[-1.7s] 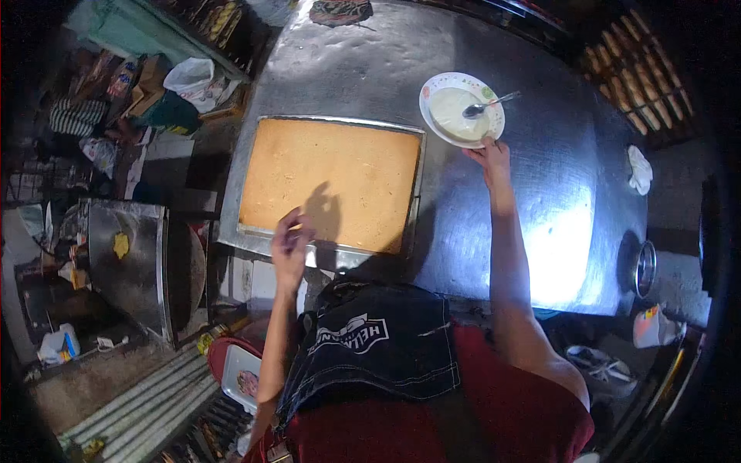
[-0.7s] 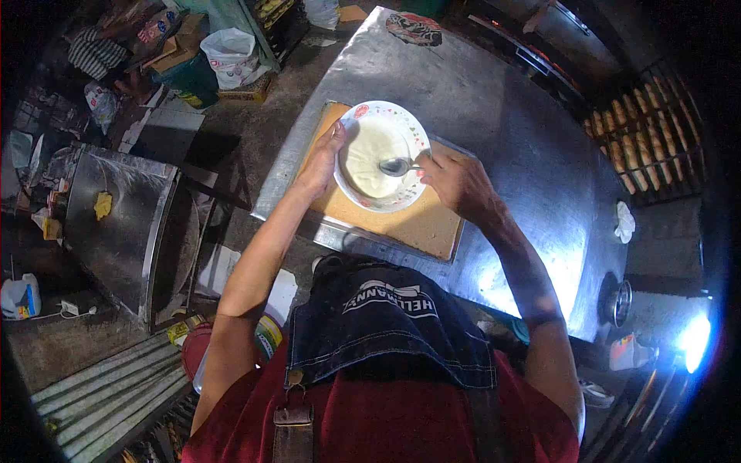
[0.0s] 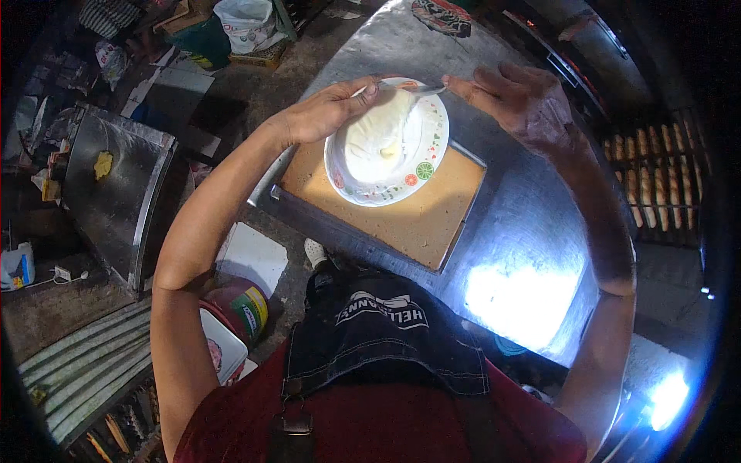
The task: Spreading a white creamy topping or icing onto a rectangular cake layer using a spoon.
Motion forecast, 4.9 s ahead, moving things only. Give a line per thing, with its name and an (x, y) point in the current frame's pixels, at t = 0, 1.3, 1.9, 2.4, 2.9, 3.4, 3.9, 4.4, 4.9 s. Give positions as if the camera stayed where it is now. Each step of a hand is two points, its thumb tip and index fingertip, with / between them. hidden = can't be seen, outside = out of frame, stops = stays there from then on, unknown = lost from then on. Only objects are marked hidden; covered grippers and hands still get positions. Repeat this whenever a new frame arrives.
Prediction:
white bowl with fruit-patterned rim: (387, 142) (396, 128) (394, 137) (397, 132) (406, 123) (407, 123) (405, 122) (401, 125) (395, 113)
metal spoon: (431, 90) (431, 90) (417, 126) (400, 130) (419, 130) (431, 132) (442, 129) (417, 147) (393, 111)
left hand: (381, 90)/(390, 92) (378, 88)/(396, 82) (372, 105)/(393, 93) (388, 108)/(401, 84) (388, 106)/(404, 79) (385, 112)/(401, 85) (381, 117)/(402, 92) (377, 116)/(388, 90) (389, 101)/(408, 80)
right hand: (480, 105)/(455, 84) (459, 115)/(444, 92) (451, 137)/(432, 124) (431, 154)/(411, 131) (446, 150)/(429, 131) (457, 152)/(440, 132) (467, 159)/(452, 135) (433, 162)/(423, 150) (425, 124)/(406, 110)

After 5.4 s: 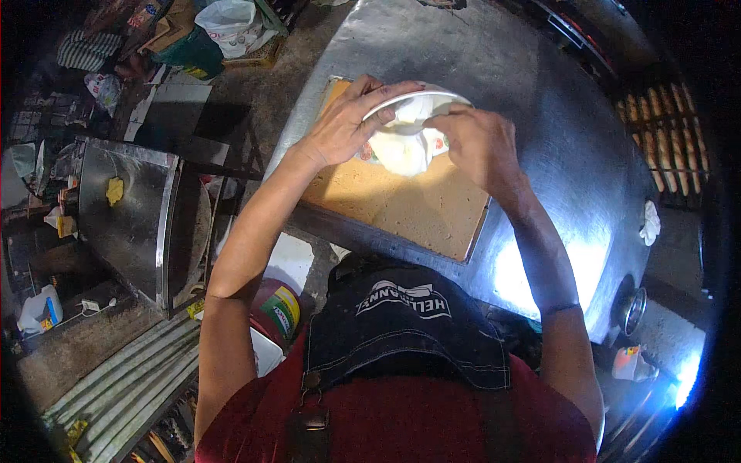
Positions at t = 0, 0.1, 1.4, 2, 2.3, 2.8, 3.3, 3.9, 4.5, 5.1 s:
white bowl with fruit-patterned rim: (411, 118) (412, 115) (414, 112) (404, 114) (390, 102) (386, 101) (396, 103) (398, 109) (404, 112) (400, 99)
metal spoon: (421, 125) (426, 116) (426, 136) (425, 147) (416, 141) (388, 155) (392, 169) (431, 135) (426, 138) (455, 118)
left hand: (394, 111)/(416, 85) (393, 108)/(412, 82) (385, 99)/(401, 71) (373, 104)/(380, 76) (358, 94)/(351, 67) (366, 101)/(341, 75) (377, 97)/(351, 70) (374, 103)/(361, 66) (383, 119)/(391, 75) (357, 99)/(362, 58)
right hand: (448, 140)/(431, 123) (451, 138)/(435, 117) (453, 150)/(442, 138) (442, 166)/(430, 148) (436, 162)/(428, 142) (403, 192)/(395, 160) (404, 211)/(393, 176) (450, 143)/(445, 136) (448, 148)/(434, 134) (482, 147)/(466, 121)

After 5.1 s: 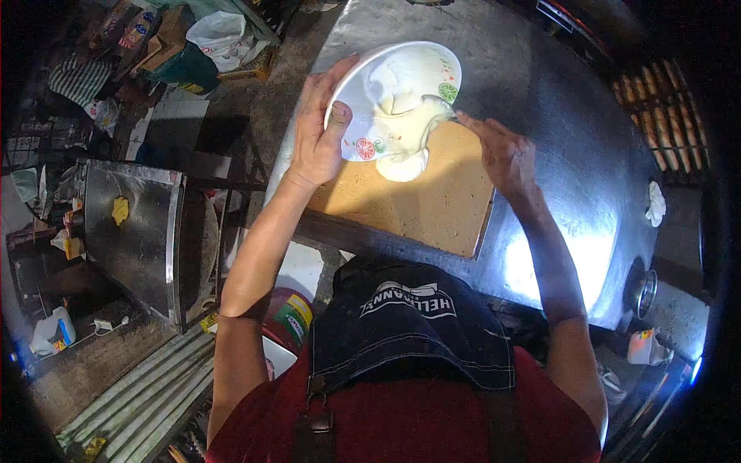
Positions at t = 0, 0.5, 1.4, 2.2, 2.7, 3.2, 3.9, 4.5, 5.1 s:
white bowl with fruit-patterned rim: (393, 101) (387, 105) (385, 105) (355, 89) (331, 106) (343, 128) (331, 128) (311, 123) (348, 131)
metal spoon: (450, 115) (425, 138) (435, 130) (442, 162) (449, 188) (443, 164) (438, 129) (453, 192) (472, 144)
left hand: (349, 105)/(351, 63) (344, 99)/(345, 67) (342, 105)/(345, 76) (310, 98)/(306, 74) (278, 125)/(269, 102) (289, 129)/(285, 108) (266, 129)/(271, 113) (246, 140)/(259, 123) (278, 129)/(304, 118)
right hand: (480, 141)/(461, 117) (453, 162)/(438, 143) (476, 156)/(448, 135) (465, 179)/(453, 165) (461, 208)/(455, 193) (469, 186)/(460, 170) (465, 149)/(449, 134) (463, 212)/(459, 202) (498, 157)/(487, 149)

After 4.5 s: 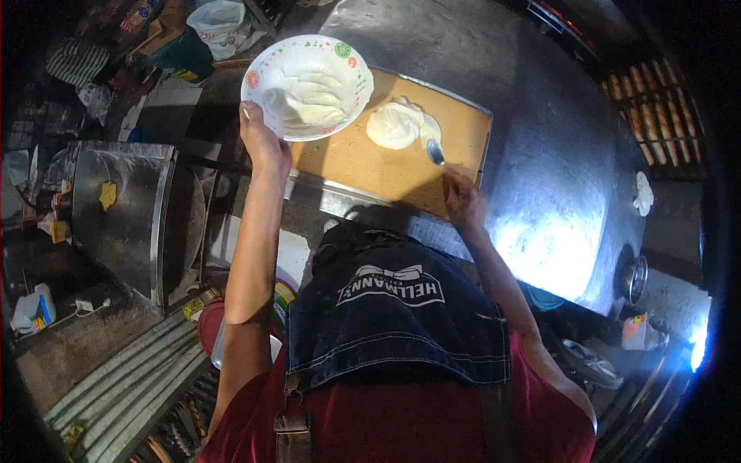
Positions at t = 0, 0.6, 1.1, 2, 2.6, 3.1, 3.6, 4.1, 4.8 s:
white bowl with fruit-patterned rim: (307, 88) (341, 97) (342, 88) (316, 117) (334, 136) (327, 103) (357, 87) (416, 106) (320, 115)
metal spoon: (441, 162) (459, 107) (431, 117) (440, 178) (410, 128) (331, 68) (383, 78) (451, 123) (334, 164)
left hand: (244, 99)/(256, 88) (275, 91)/(299, 85) (274, 81)/(289, 71) (258, 131)/(282, 118) (257, 121)/(293, 115) (249, 78)/(294, 80) (288, 76)/(325, 44) (359, 158)/(345, 81) (315, 173)/(275, 123)
right hand: (451, 182)/(448, 172) (484, 119)/(473, 113) (451, 114)/(444, 112) (454, 199)/(449, 185) (447, 139)/(435, 128) (387, 65)/(352, 56) (427, 88)/(400, 77) (487, 150)/(467, 130) (352, 175)/(340, 169)

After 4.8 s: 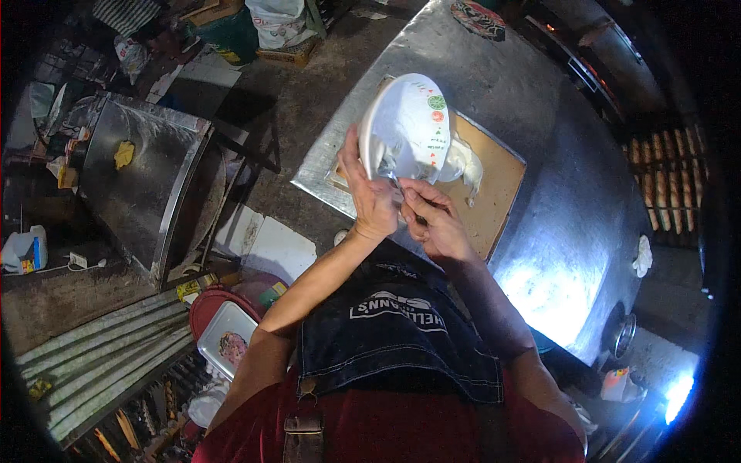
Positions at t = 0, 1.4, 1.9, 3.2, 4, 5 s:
white bowl with fruit-patterned rim: (406, 132) (308, 166) (311, 188) (275, 218) (299, 202) (337, 192)
metal spoon: (395, 179) (427, 190) (359, 197) (397, 223) (426, 240) (399, 164)
left hand: (394, 184)/(354, 125) (263, 196)/(262, 169) (261, 225)/(267, 181) (237, 249)/(236, 227) (253, 226)/(260, 201) (277, 211)/(290, 176)
right hand: (410, 193)/(398, 185) (443, 205)/(435, 198) (385, 212)/(370, 199) (410, 229)/(408, 222) (440, 246)/(438, 238) (431, 189)/(406, 176)

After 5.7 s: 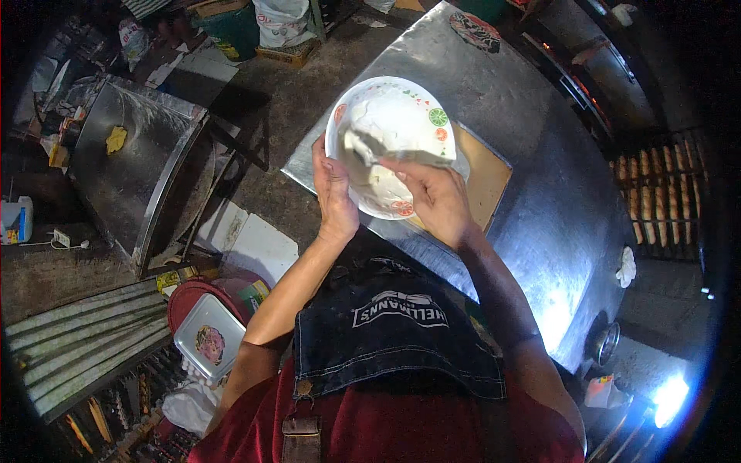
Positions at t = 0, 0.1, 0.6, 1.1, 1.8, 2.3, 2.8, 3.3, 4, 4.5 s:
white bowl with fruit-patterned rim: (390, 147) (389, 147) (357, 142) (314, 167) (393, 163) (384, 177) (357, 181) (353, 189) (369, 152) (326, 143)
metal spoon: (375, 160) (395, 152) (421, 152) (448, 203) (425, 167) (414, 180) (398, 106) (414, 167) (373, 205) (409, 184)
left hand: (328, 161)/(334, 128) (325, 161)/(331, 129) (295, 163)/(292, 145) (254, 187)/(264, 169) (327, 167)/(342, 145) (345, 110)/(362, 128) (393, 76)/(395, 121) (382, 96)/(380, 129) (351, 88)/(363, 109) (265, 135)/(288, 128)
right hand: (414, 179)/(390, 158) (427, 178)/(403, 156) (441, 178)/(428, 163) (458, 227)/(455, 211) (444, 196)/(433, 175) (446, 199)/(425, 182) (448, 112)/(417, 102) (455, 168)/(429, 163) (394, 224)/(380, 214) (421, 206)/(409, 193)

